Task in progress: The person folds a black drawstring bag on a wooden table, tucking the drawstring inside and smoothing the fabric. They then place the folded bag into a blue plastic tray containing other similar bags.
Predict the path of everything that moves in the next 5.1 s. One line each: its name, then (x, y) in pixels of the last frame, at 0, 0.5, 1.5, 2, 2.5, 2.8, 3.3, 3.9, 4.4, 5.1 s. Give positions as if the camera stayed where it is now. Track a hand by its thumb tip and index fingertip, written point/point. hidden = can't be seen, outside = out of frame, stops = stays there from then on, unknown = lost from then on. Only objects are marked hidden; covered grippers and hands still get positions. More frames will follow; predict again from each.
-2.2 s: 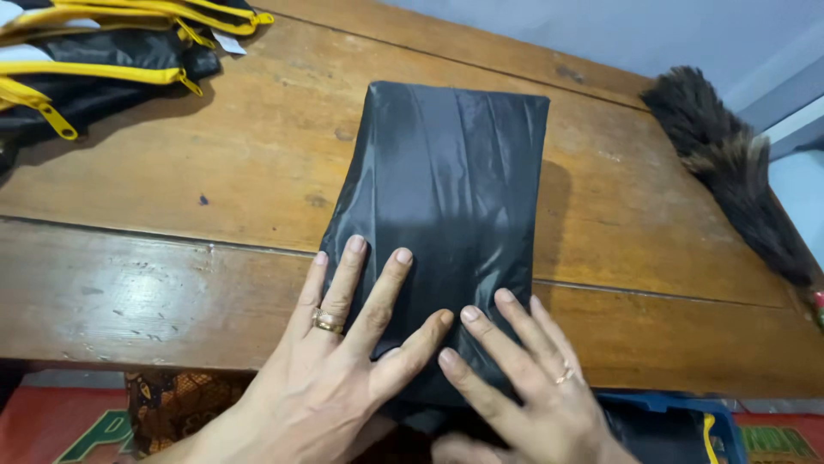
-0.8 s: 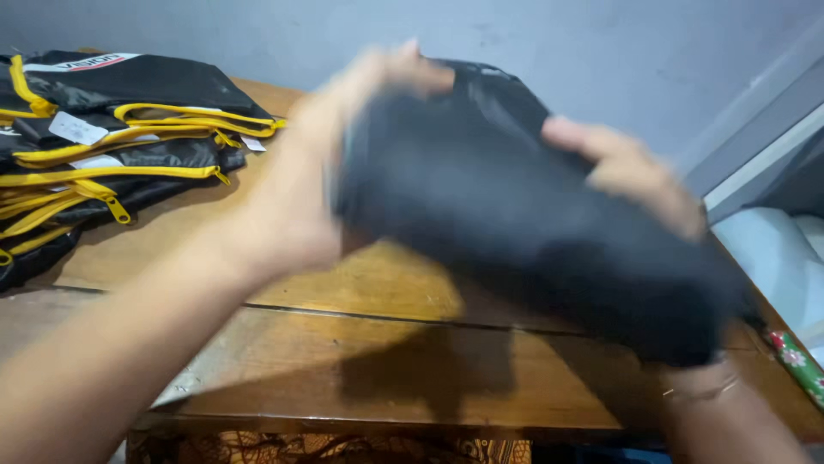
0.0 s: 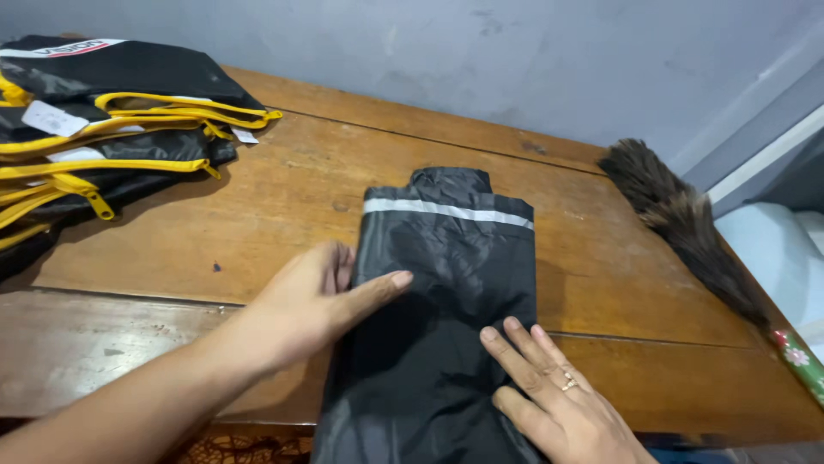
black folded fabric bag with a reflective stripe: (435, 329) (444, 331) (471, 300) (464, 291) (468, 298) (468, 299) (460, 299) (461, 301) (458, 308) (444, 333)
left hand: (411, 278)/(335, 292) (436, 271)/(415, 241) (486, 203)/(464, 207) (462, 195)/(448, 185) (472, 198)/(456, 185) (472, 204)/(464, 193) (454, 198)/(439, 180) (435, 166)/(394, 112) (418, 178)/(458, 175) (450, 236)/(439, 233)
right hand: (512, 419)/(498, 398) (511, 271)/(530, 223) (533, 251)/(544, 189) (543, 231)/(556, 176) (546, 256)/(601, 150) (524, 246)/(593, 141) (531, 256)/(594, 142) (552, 214)/(555, 182) (529, 239)/(526, 182) (496, 241)/(495, 242)

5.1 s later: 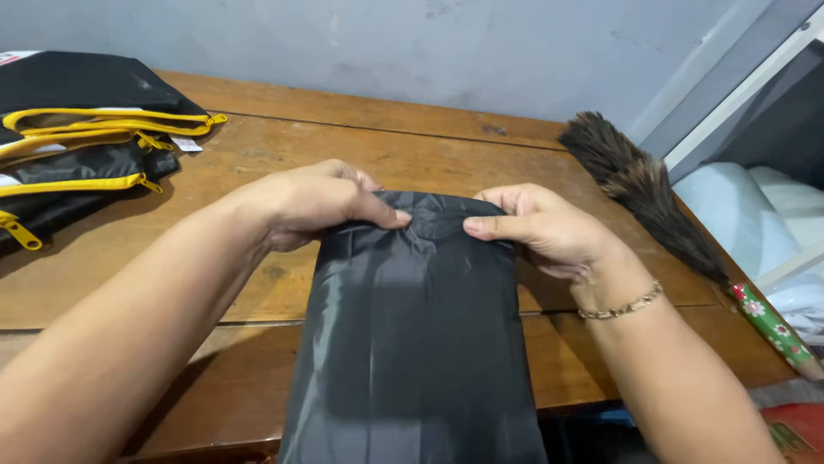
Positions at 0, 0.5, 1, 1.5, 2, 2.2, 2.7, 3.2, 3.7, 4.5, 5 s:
black folded fabric bag with a reflective stripe: (412, 329) (415, 350) (410, 365) (417, 402) (410, 389) (406, 388) (396, 387) (454, 399) (472, 329) (460, 302) (461, 302)
left hand: (408, 229)/(398, 228) (402, 242)/(392, 254) (392, 238)/(381, 241) (470, 269)/(473, 230) (479, 323)/(469, 252) (482, 334)/(469, 254) (477, 343)/(468, 257) (492, 357)/(473, 262) (455, 257)/(439, 227) (456, 373)/(368, 322) (401, 310)/(355, 325)
right hand: (455, 229)/(455, 231) (466, 262)/(466, 271) (460, 245)/(456, 225) (451, 258)/(452, 243) (520, 391)/(512, 303) outside/(557, 420) (490, 463)/(462, 454) outside/(494, 382) (555, 296)/(545, 280) (543, 282)/(516, 265) (538, 274)/(514, 265)

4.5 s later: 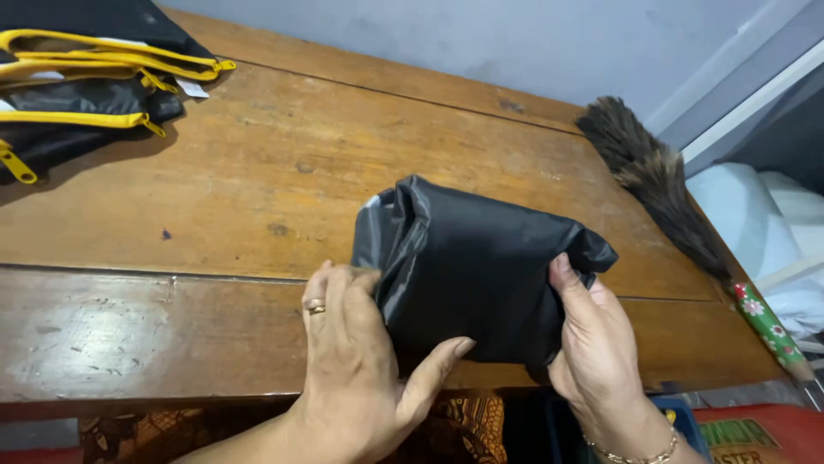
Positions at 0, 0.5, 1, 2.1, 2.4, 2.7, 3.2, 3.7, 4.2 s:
black folded fabric bag with a reflective stripe: (474, 271) (474, 271) (450, 263) (431, 283) (435, 291) (434, 300) (461, 306) (397, 247) (396, 259)
left hand: (467, 340)/(382, 282) (414, 274)/(365, 286) (395, 263)/(354, 289) (465, 240)/(386, 202) (462, 234)/(382, 228) (444, 237)/(369, 233) (487, 311)/(425, 230) (400, 345)/(372, 239) (416, 372)/(409, 255)
right hand: (560, 258)/(531, 240) (556, 250)/(530, 239) (493, 198)/(489, 161) (438, 194)/(480, 210) (450, 187)/(488, 221) (434, 202)/(466, 235) (513, 310)/(467, 263) (444, 303)/(432, 244) (419, 361)/(429, 291)

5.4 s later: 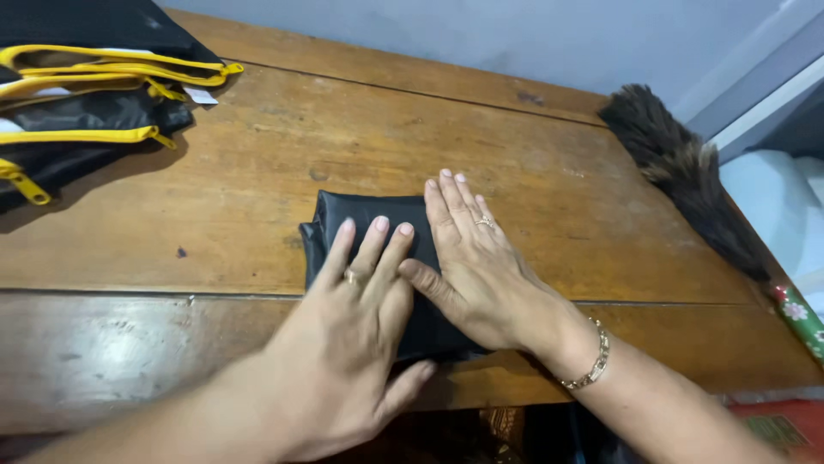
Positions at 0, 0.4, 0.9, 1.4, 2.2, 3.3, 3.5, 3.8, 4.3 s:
black folded fabric bag with a reflective stripe: (399, 268) (403, 270) (414, 276) (408, 275) (435, 285) (399, 239) (390, 245) (387, 241) (436, 258)
left hand: (435, 373)/(410, 269) (478, 340)/(419, 204) (463, 341)/(411, 215) (398, 282)/(278, 204) (393, 349)/(337, 232) (356, 308)/(349, 259) (381, 335)/(369, 282) (365, 303)/(364, 250) (323, 326)/(342, 224)
right hand: (402, 269)/(429, 185) (410, 271)/(429, 181) (444, 275)/(448, 185) (483, 257)/(505, 207) (497, 318)/(494, 234) (473, 274)/(499, 208) (470, 272)/(481, 228) (467, 262)/(477, 224) (549, 258)/(498, 184)

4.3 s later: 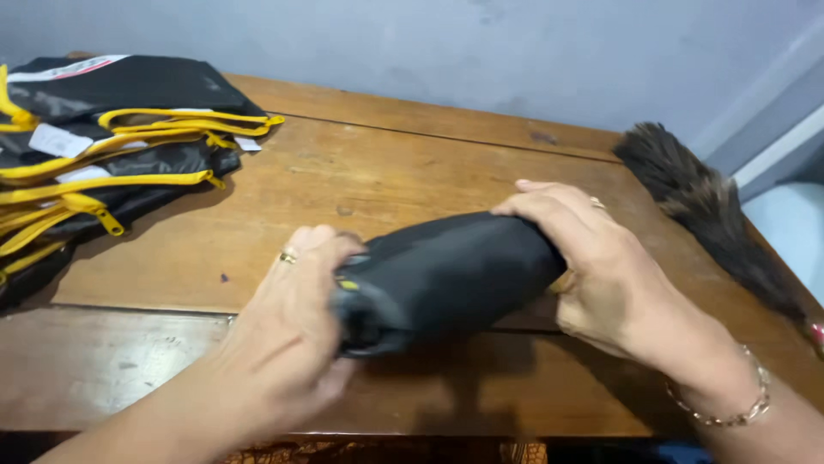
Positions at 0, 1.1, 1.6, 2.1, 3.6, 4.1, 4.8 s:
black folded fabric bag with a reflective stripe: (444, 284) (405, 243) (419, 252) (429, 254) (439, 323) (438, 335) (445, 308)
left hand: (342, 344)/(360, 252) (417, 270)/(377, 212) (452, 317)/(351, 239) (431, 274)/(374, 194) (489, 253)/(477, 217) (482, 338)/(449, 257) (442, 363)/(395, 293)
right hand: (554, 285)/(501, 216) (462, 271)/(469, 219) (470, 245)/(492, 220) (496, 189)/(519, 230) (509, 224)/(549, 135) (508, 276)/(504, 250) (518, 294)/(523, 267)

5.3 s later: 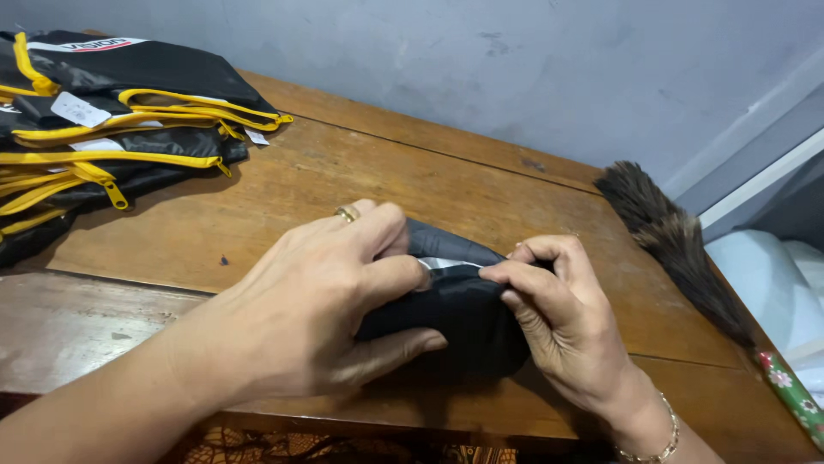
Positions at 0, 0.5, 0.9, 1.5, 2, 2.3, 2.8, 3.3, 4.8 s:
black folded fabric bag with a reflective stripe: (451, 307) (443, 308) (448, 308) (471, 312) (469, 320) (483, 316) (512, 280) (482, 283) (529, 340)
left hand: (441, 343)/(407, 301) (434, 282)/(403, 266) (438, 280)/(404, 228) (458, 235)/(450, 241) (513, 236)/(476, 251) (573, 246)/(518, 201) (439, 250)/(430, 257) (399, 333)/(403, 266) (539, 223)/(484, 194)
right hand: (511, 295)/(489, 268) (509, 276)/(495, 263) (520, 283)/(508, 267) (543, 271)/(527, 231) (461, 337)/(494, 215) (497, 321)/(561, 226) (564, 287)/(611, 234) (532, 272)/(570, 231) (559, 248)/(573, 186)

